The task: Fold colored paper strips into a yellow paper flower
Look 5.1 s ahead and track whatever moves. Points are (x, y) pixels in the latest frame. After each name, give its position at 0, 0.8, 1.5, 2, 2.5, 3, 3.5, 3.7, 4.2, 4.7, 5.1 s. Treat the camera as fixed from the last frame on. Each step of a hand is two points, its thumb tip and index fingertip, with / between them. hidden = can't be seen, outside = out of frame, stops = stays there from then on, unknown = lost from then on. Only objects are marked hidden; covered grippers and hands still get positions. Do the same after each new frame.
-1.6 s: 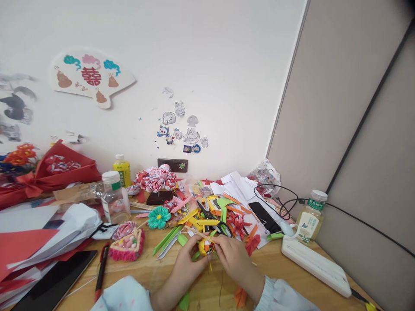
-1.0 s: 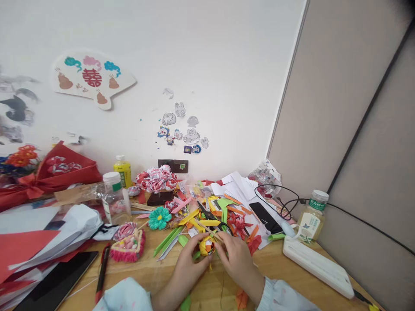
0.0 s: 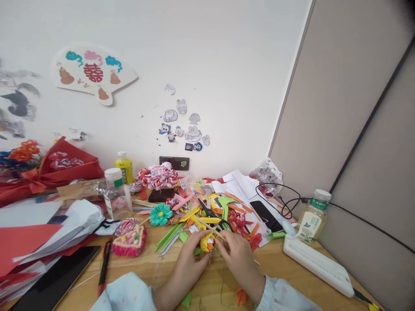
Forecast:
thin wooden stick: (232, 245) (229, 247) (227, 245) (227, 244) (223, 246) (225, 246) stops

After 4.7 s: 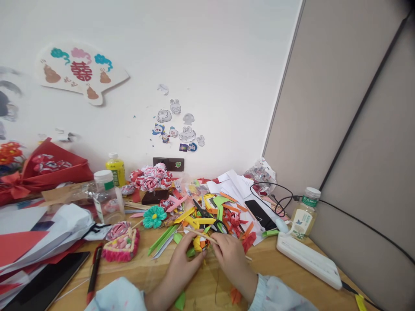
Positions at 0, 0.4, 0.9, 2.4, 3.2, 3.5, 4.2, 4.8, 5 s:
right hand: (214, 238)/(210, 241) (213, 238)/(210, 241) (215, 244)/(206, 236) (215, 248)/(203, 236) (212, 240)/(208, 243) stops

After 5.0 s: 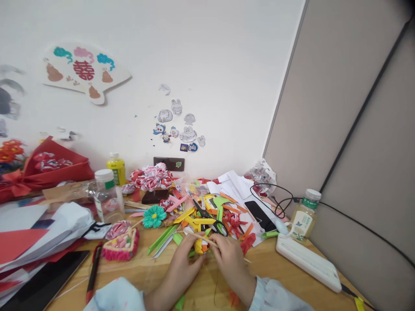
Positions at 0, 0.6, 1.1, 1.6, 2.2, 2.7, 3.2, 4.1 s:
yellow paper flower: (201, 246) (201, 245) (201, 245) (200, 241) (205, 238) (202, 234) (205, 246) (206, 247)
thin wooden stick: (219, 246) (222, 245) (217, 247) (225, 237) (223, 238) (224, 239) (224, 244) (226, 246)
left hand: (201, 252)/(206, 236) (201, 252)/(205, 234) (201, 252)/(204, 235) (203, 247)/(199, 228) (207, 245)/(190, 217) (199, 238)/(203, 232) (206, 244)/(210, 235) (208, 246)/(212, 241)
right hand: (213, 240)/(208, 243) (210, 239)/(210, 242) (213, 243)/(207, 241) (219, 234)/(215, 224) (218, 230)/(216, 242) (217, 232)/(211, 234) (213, 239)/(206, 233) (215, 240)/(208, 239)

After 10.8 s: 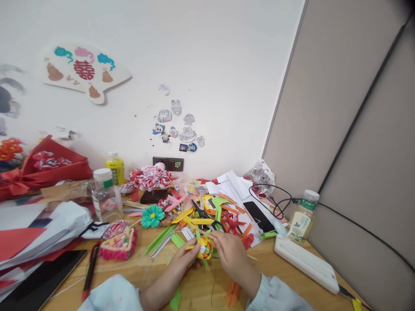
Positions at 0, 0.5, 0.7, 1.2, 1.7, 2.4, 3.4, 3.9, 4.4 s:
left hand: (203, 244)/(208, 237) (204, 244)/(209, 238) (204, 245)/(208, 239) (203, 244)/(208, 240) (203, 245)/(207, 237) (203, 244)/(208, 247) stops
right hand: (215, 238)/(207, 238) (211, 240)/(209, 247) (211, 240)/(208, 244) stops

